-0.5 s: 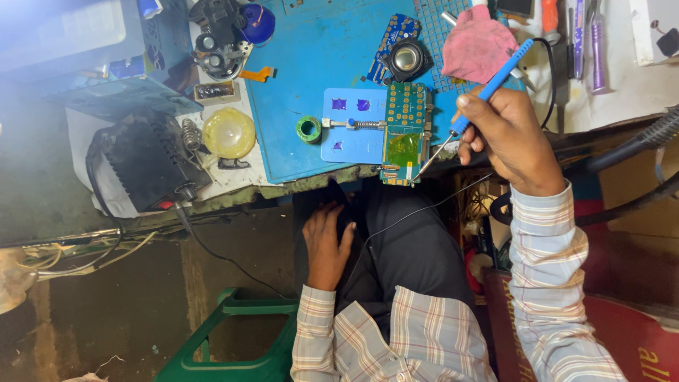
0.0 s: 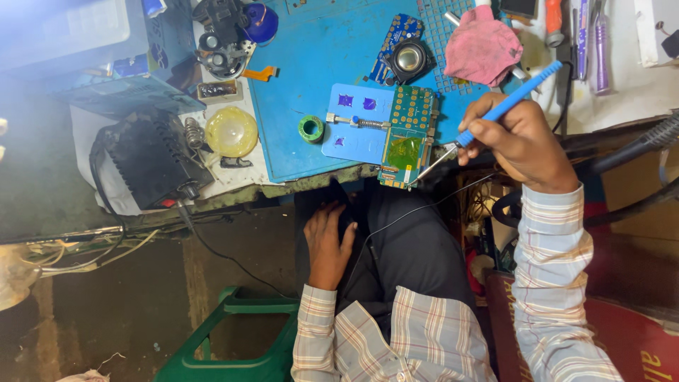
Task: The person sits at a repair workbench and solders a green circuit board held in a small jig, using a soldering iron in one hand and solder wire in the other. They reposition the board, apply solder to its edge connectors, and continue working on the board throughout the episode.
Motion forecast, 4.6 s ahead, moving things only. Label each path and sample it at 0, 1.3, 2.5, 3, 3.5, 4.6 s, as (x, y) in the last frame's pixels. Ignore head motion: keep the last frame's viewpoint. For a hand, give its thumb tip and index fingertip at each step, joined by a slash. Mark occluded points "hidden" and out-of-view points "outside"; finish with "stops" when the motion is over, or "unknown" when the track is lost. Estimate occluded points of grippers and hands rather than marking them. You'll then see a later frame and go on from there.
blue soldering iron: (483, 123) (499, 225) (491, 237) (445, 264) (458, 278) (446, 265)
right hand: (475, 127)/(468, 129) (485, 234)/(477, 212) (470, 242)/(470, 217) (429, 261)/(434, 241) (441, 264)/(450, 248) (431, 254)/(436, 243)

